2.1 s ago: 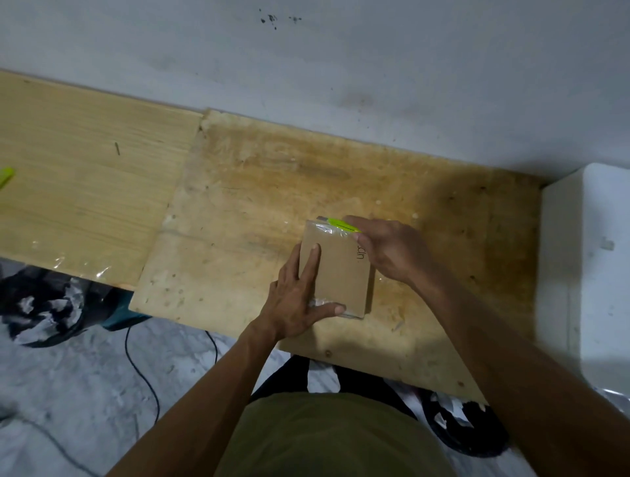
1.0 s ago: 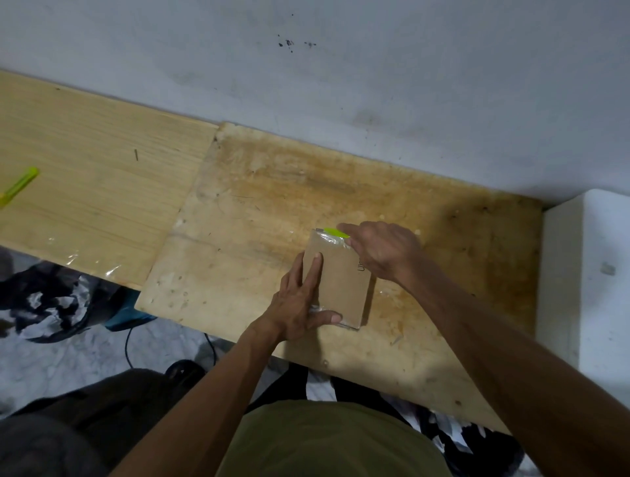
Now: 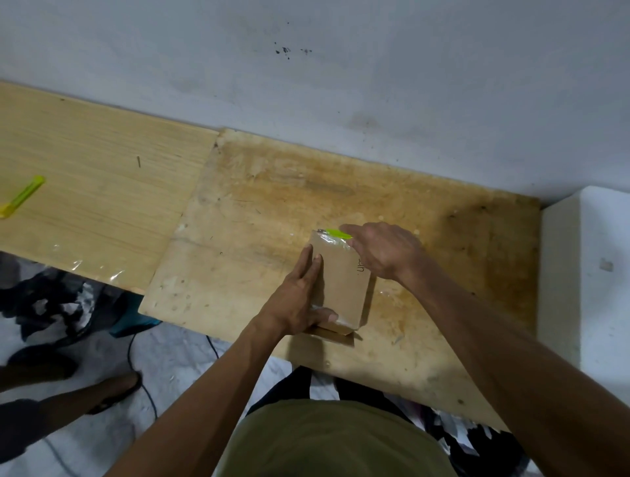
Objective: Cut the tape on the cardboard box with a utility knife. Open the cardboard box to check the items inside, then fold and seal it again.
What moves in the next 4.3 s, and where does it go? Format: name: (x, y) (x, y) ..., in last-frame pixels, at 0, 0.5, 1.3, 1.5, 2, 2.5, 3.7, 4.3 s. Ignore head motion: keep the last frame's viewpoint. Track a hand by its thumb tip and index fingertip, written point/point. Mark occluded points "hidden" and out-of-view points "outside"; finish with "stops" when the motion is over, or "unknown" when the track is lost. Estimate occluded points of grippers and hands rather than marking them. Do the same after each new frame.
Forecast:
small brown cardboard box: (341, 281) (341, 283) (342, 283) (342, 279) (341, 277) (338, 274) (329, 278) (324, 290)
green and yellow utility knife: (344, 235) (345, 237) (407, 251) (429, 254) (428, 301) (403, 320) stops
left hand: (337, 313)/(314, 249) (334, 324)/(316, 250) (327, 319)/(312, 258) (327, 315)/(317, 259) (326, 314)/(317, 260) (309, 275)/(307, 242) (299, 275)/(314, 225) (302, 226)/(302, 227)
right hand: (350, 235)/(341, 222) (354, 236)/(346, 226) (400, 252)/(391, 241) (427, 259)/(429, 263) (417, 300)/(426, 302) (335, 320)/(368, 293) (337, 321)/(353, 271) (382, 257)/(382, 254)

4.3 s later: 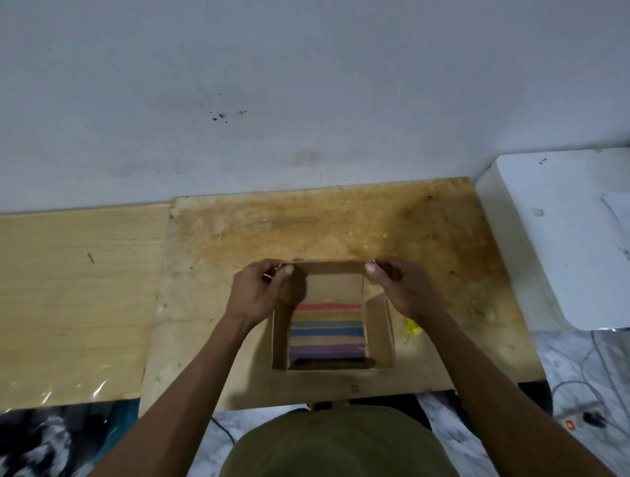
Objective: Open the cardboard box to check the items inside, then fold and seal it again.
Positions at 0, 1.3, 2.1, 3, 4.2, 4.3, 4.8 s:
small brown cardboard box: (329, 317) (329, 310) (329, 313) (325, 293) (326, 287) (326, 285) (327, 295)
left hand: (288, 265)/(287, 266) (319, 296)/(300, 252) (316, 379)/(295, 341) (320, 330)/(268, 307) (289, 226)/(266, 235) (283, 223)/(268, 235) (271, 254)/(287, 261)
right hand: (369, 268)/(368, 264) (360, 292)/(362, 267) (367, 379)/(360, 349) (360, 327)/(383, 293) (361, 225)/(373, 222) (362, 221)/(365, 222) (376, 254)/(375, 260)

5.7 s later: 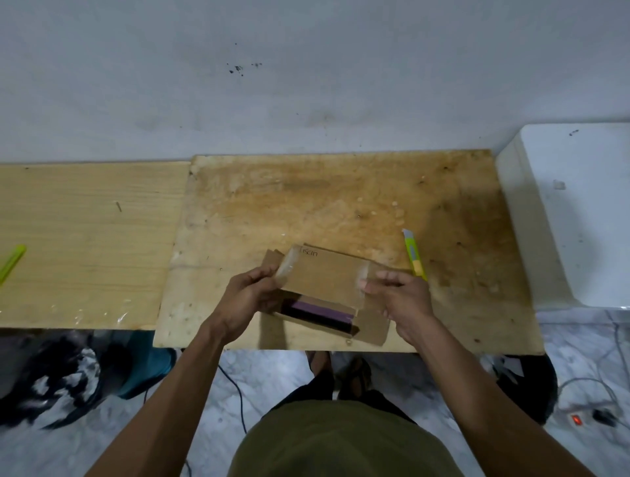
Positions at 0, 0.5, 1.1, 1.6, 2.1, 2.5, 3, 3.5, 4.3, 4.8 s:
small brown cardboard box: (325, 292) (327, 295) (330, 290) (330, 287) (330, 285) (330, 284) (331, 280) (332, 282) (327, 285) (339, 278)
left hand: (281, 283)/(288, 273) (305, 317)/(285, 285) (302, 315)/(284, 280) (313, 310)/(290, 280) (313, 308)/(298, 275) (309, 308)/(298, 281) (297, 299)/(301, 251) (319, 284)/(320, 260) (314, 282)/(291, 274) (322, 279)/(309, 283)
right hand: (357, 281)/(372, 276) (355, 296)/(371, 268) (353, 320)/(369, 267) (347, 315)/(366, 274) (340, 305)/(365, 270) (344, 309)/(371, 274) (357, 296)/(372, 255) (345, 290)/(349, 272) (341, 293)/(362, 283) (353, 281)/(367, 275)

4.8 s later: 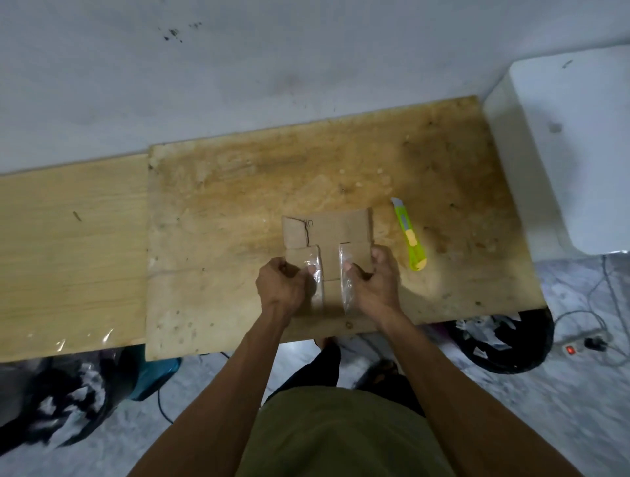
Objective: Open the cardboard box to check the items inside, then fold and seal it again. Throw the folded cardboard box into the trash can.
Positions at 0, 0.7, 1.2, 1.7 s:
small brown cardboard box: (330, 263) outside (629, 411) (553, 358)
left hand: (312, 267)/(299, 273) outside outside/(608, 373) (557, 341)/(535, 337)
right hand: (345, 264)/(358, 254) outside outside (585, 369)/(568, 372)

